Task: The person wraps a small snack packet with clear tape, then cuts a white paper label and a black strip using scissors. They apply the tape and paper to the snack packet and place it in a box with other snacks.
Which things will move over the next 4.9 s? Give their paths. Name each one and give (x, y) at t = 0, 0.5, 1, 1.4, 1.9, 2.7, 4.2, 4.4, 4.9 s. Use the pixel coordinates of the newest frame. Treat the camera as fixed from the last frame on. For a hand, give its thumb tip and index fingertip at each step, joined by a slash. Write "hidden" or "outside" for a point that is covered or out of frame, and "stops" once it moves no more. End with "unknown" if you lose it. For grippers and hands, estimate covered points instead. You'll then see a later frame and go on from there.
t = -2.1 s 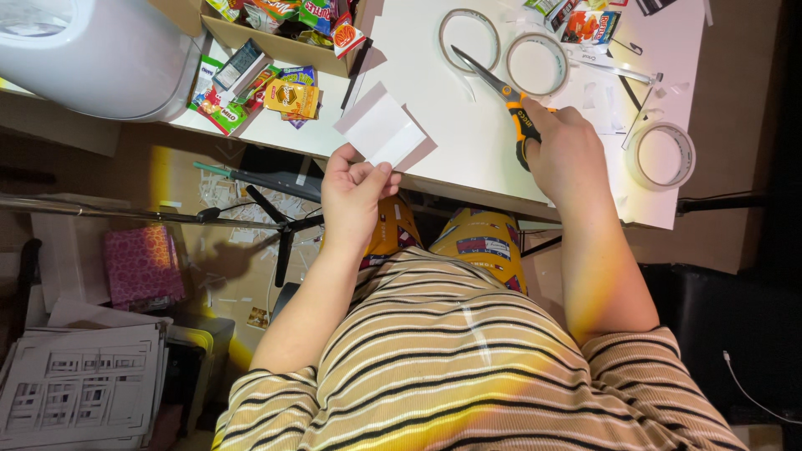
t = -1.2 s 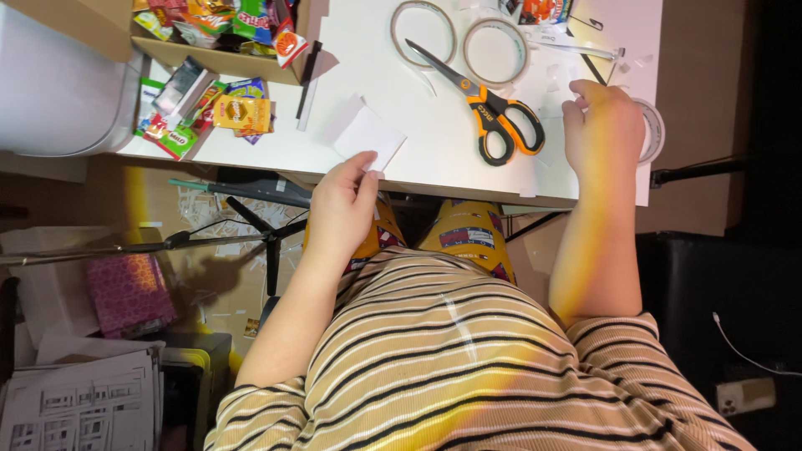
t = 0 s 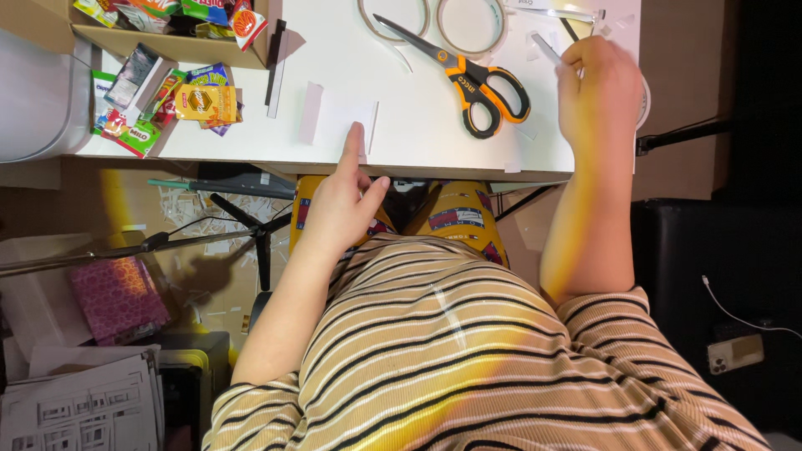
black strip with white backing: (548, 50) (416, 172) (399, 158) (382, 157) (351, 153) (394, 171) (402, 182) (404, 184) (405, 189)
left hand: (385, 182)/(355, 125) (418, 202)/(419, 192) (402, 189)/(406, 181) (388, 188)/(391, 175) (364, 187)/(360, 173) (382, 201)/(394, 178) (389, 189)/(390, 176) (385, 194)/(387, 185) (387, 198)/(389, 193)
right hand: (569, 69)/(570, 69) (434, 169)/(433, 160) (528, 139)/(543, 99) (547, 120)/(543, 105) (513, 49)/(514, 51) (389, 193)/(387, 155) (410, 183)/(405, 165) (412, 186)/(413, 166) (417, 193)/(419, 177)

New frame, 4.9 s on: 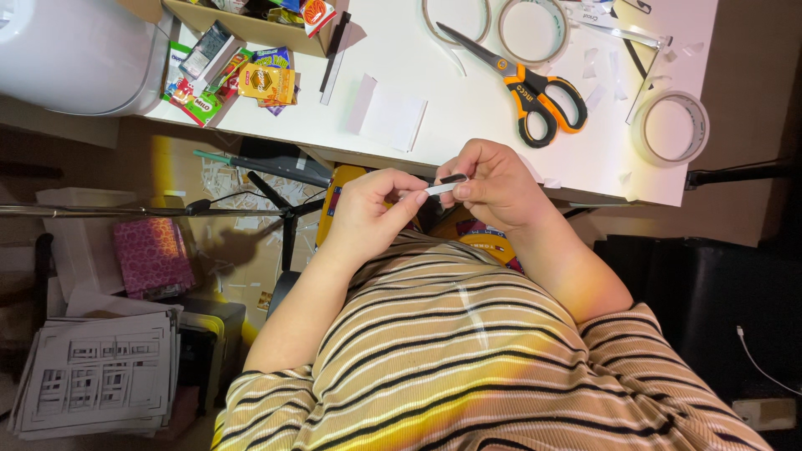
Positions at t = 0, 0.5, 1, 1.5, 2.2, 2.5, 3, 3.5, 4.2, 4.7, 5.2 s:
orange and black scissors: (516, 76) (516, 76) (516, 76) (516, 76) (516, 76) (521, 80) (441, 204) (458, 212) (470, 206) (488, 189) (446, 219)
black strip with white backing: (442, 187) (435, 183) (431, 181) (441, 163) (420, 122) (402, 113) (376, 104) (425, 134) (447, 130) (426, 151) (378, 138)
left hand: (423, 193)/(426, 188) (415, 199)/(416, 185) (433, 183)/(439, 168) (431, 175)/(435, 153) (395, 150)/(397, 131) (385, 145)/(378, 132) (357, 133)/(350, 124) (401, 154)/(399, 145) (428, 148)/(428, 136) (422, 152)/(423, 140) (374, 147)/(372, 133)
right hand: (453, 192)/(457, 178) (451, 178)/(460, 169) (442, 181)/(448, 172) (444, 168)/(443, 166) (543, 114)/(539, 83) (535, 130)/(549, 84) (456, 242)/(441, 197) (468, 250)/(459, 205) (476, 250)/(476, 211) (496, 222)/(489, 195) (462, 258)/(448, 216)

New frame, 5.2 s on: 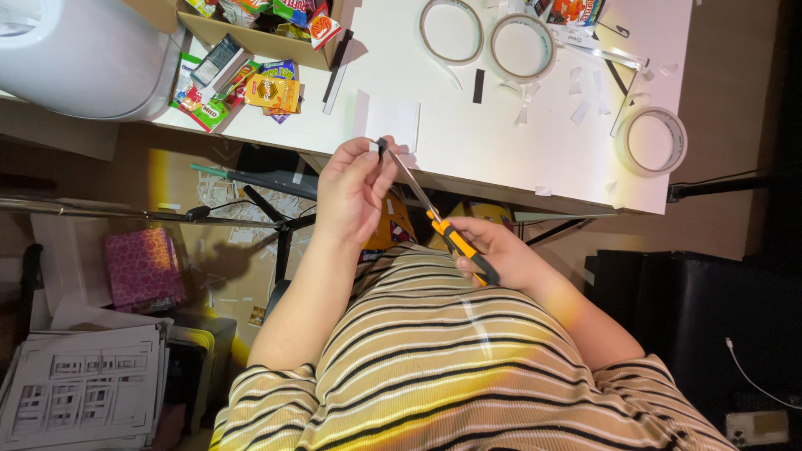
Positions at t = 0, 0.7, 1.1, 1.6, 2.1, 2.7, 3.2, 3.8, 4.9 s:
orange and black scissors: (442, 225) (453, 213) (455, 215) (451, 231) (457, 235) (463, 219) (527, 137) (525, 131) (525, 131)
black strip with white backing: (378, 147) (378, 158) (384, 160) (396, 173) (401, 170) (402, 164) (399, 163) (416, 188) (418, 193)
left hand: (374, 155)/(373, 143) (371, 155)/(368, 156) (383, 161)/(384, 159) (397, 177)/(395, 157) (401, 175)/(391, 168) (396, 170)/(390, 164) (393, 169)/(391, 158) (409, 190)/(407, 177) (406, 193)/(419, 175)
right hand: (458, 263)/(444, 223) (477, 249)/(465, 200) (483, 245)/(468, 201) (480, 268)/(450, 229) (479, 272)/(453, 232) (476, 260)/(461, 215) (550, 173)/(540, 142) (435, 192)/(426, 185) (415, 199)/(416, 205)

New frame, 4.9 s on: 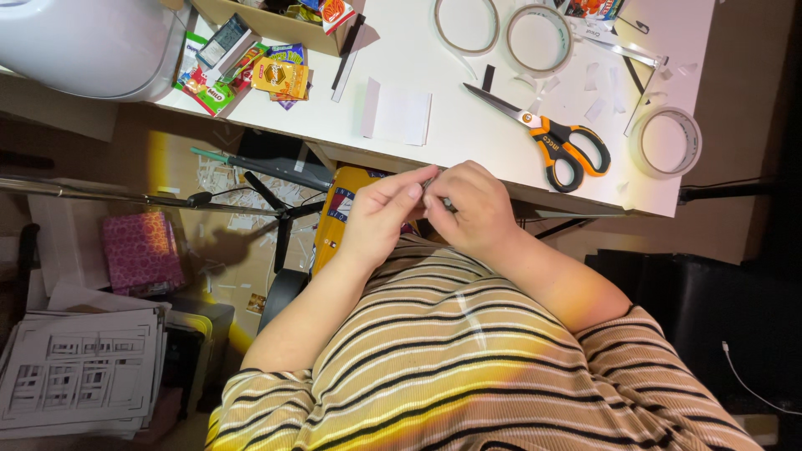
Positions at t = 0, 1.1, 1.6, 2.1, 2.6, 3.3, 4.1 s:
black strip with white backing: (429, 187) (441, 188) (410, 173) (422, 165) (434, 152) (438, 156) (448, 157)
left hand: (416, 186)/(430, 168) (434, 184)/(433, 171) (398, 172)/(416, 157) (413, 179)/(418, 156) (413, 179)/(426, 153) (429, 208)/(435, 160) (431, 206)/(441, 164)
right hand: (426, 192)/(427, 199) (462, 186)/(447, 178) (483, 144)/(468, 121) (486, 150)/(465, 154) (433, 171)/(435, 158) (447, 170)/(444, 161) (449, 171)/(449, 171)

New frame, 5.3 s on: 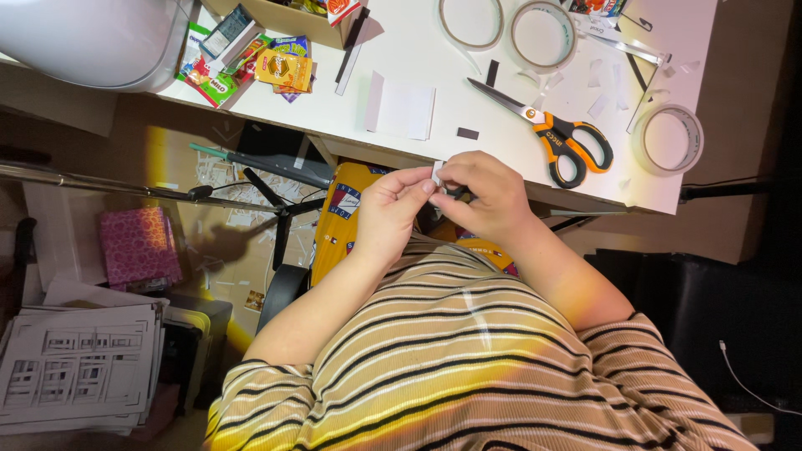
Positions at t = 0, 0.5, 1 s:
left hand: (429, 181)/(430, 165) (431, 187)/(430, 171) (437, 195)/(439, 179)
right hand: (436, 187)/(437, 178) (441, 185)/(436, 187) (448, 192)/(449, 196)

